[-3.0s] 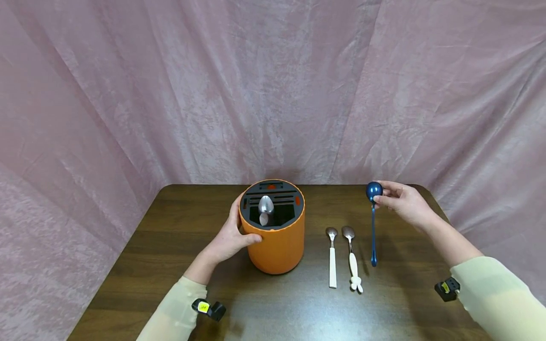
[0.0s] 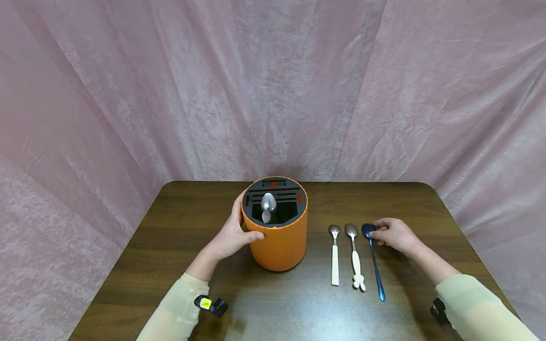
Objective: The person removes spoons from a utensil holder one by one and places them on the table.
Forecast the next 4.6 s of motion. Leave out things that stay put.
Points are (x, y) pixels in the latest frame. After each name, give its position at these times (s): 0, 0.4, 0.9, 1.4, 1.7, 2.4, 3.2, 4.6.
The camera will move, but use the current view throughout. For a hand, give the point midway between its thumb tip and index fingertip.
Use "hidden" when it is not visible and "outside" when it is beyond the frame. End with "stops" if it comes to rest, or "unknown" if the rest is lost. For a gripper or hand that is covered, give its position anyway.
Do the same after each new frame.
right hand: (368, 230) (370, 221) (362, 200) (346, 188) (331, 185) (296, 182) (271, 198) (268, 199)

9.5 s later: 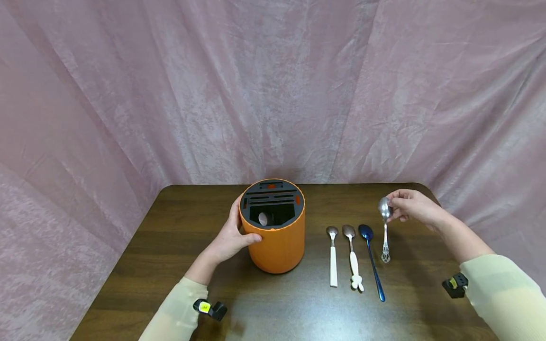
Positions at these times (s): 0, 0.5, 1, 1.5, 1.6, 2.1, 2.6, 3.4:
silver spoon with ornate handle: (386, 228) (391, 248) (391, 253) stops
right hand: (383, 201) (385, 220) (384, 228) (380, 230) (380, 231) (382, 231) (389, 228) (380, 199)

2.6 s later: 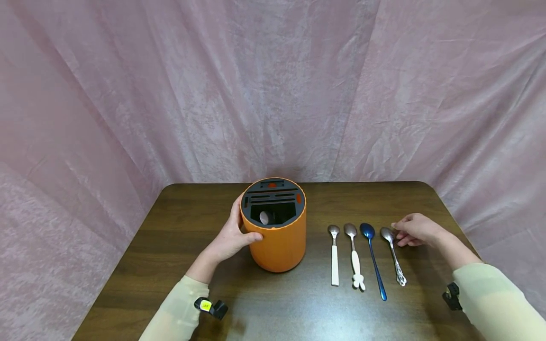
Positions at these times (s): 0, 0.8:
right hand: (391, 227) (382, 198)

